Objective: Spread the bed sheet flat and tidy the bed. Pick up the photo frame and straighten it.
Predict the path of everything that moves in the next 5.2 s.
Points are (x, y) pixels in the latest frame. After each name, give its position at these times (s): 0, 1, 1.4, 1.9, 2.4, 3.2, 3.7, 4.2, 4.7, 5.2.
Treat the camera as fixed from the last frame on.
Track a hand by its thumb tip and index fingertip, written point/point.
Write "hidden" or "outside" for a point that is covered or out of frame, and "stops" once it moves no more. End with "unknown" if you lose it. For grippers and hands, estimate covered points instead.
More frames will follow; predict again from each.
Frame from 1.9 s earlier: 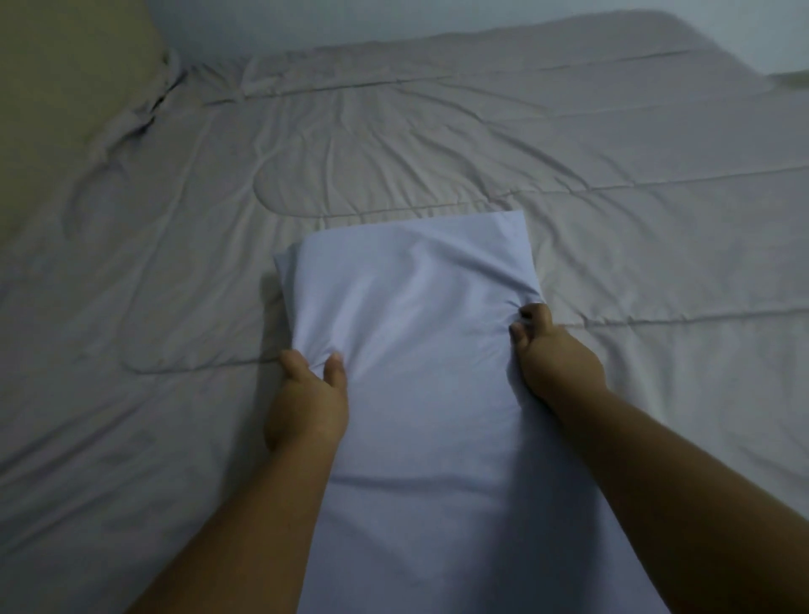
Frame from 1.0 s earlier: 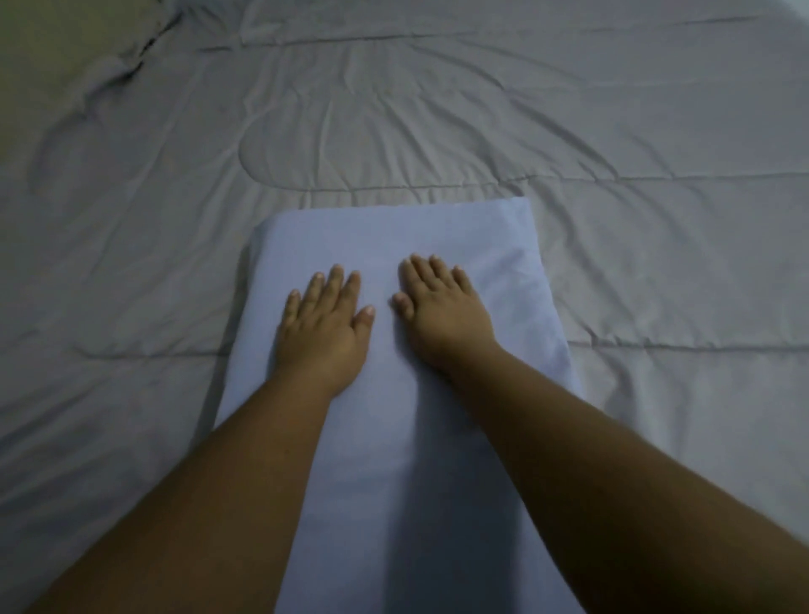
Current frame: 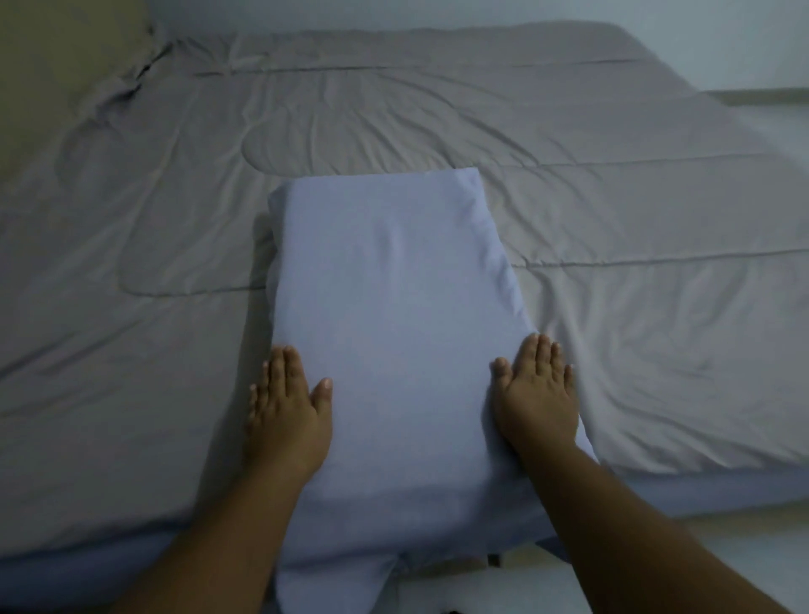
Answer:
lavender pillow: (404, 348) (404, 348) (393, 345) (241, 285) outside outside outside outside outside hidden
left hand: (322, 377)/(281, 346) (329, 289)/(296, 269) (282, 280)/(274, 312) (75, 204)/(82, 237) outside outside outside outside unknown
right hand: (503, 360)/(538, 336) (464, 270)/(484, 248) (489, 248)/(492, 265) (302, 195)/(315, 214) (67, 202)/(88, 218) outside/(33, 229) (4, 244)/(50, 240) outside outside outside

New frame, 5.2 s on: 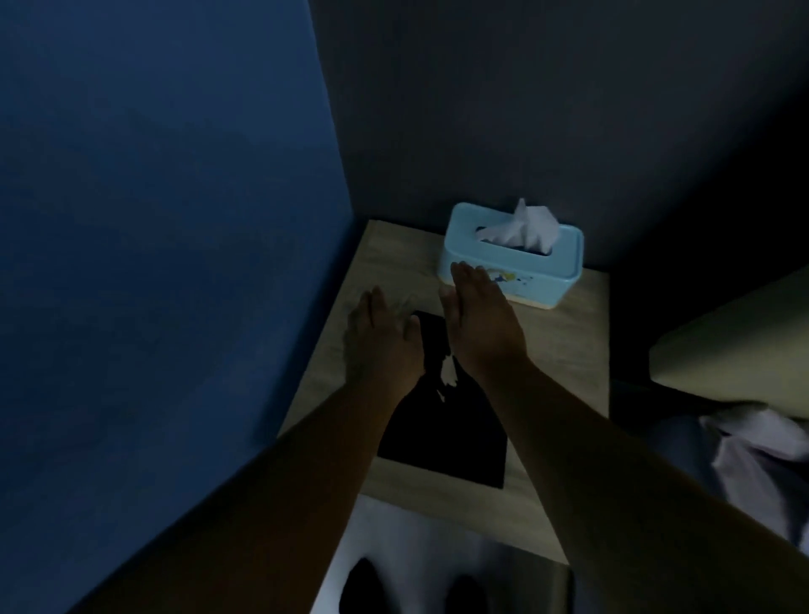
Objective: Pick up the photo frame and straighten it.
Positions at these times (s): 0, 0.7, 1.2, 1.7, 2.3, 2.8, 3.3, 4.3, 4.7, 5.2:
black-backed photo frame: (445, 408) (445, 408) (445, 408) (445, 408) (461, 404) (447, 390) (437, 368) (442, 381) (458, 385) (496, 393)
left hand: (414, 313)/(370, 284) (363, 360)/(315, 347) (429, 521)/(360, 505) (429, 437)/(383, 419) (406, 436)/(374, 436) (395, 410)/(383, 415) (488, 410)/(421, 365) (388, 391)/(390, 364) (412, 389)/(400, 356) (494, 379)/(462, 338)
right hand: (447, 290)/(458, 262) (368, 335)/(368, 311) (438, 488)/(420, 444) (467, 412)/(468, 376) (470, 401)/(491, 369) (487, 382)/(502, 369) (448, 368)/(450, 347) (465, 379)/(455, 335) (494, 377)/(481, 349) (492, 393)/(452, 344)

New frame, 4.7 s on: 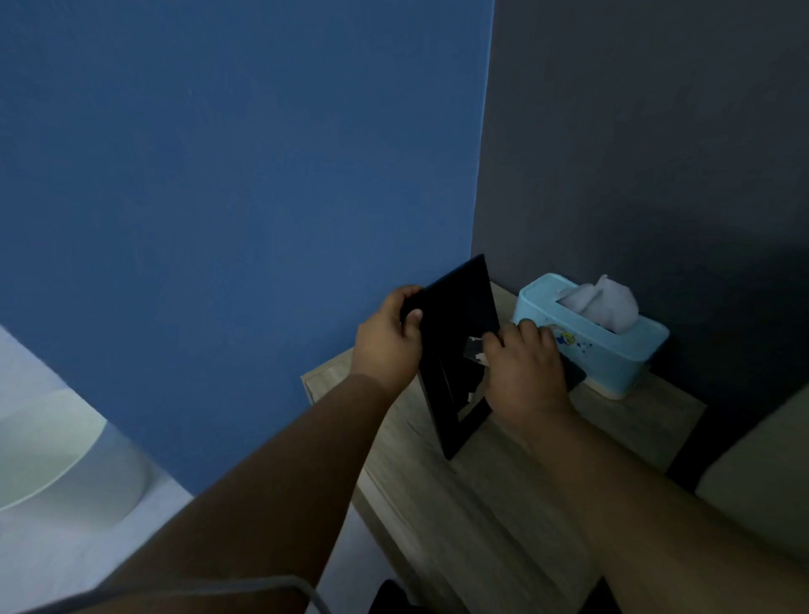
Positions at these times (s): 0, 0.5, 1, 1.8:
black-backed photo frame: (458, 352) (474, 341) (491, 334) (492, 357)
left hand: (413, 308)/(419, 286) (471, 310)/(463, 277) (507, 302)/(521, 295) (449, 291)/(443, 298)
right hand: (502, 389)/(500, 355) (467, 329)/(465, 308) (523, 330)/(502, 319) (566, 333)/(547, 322)

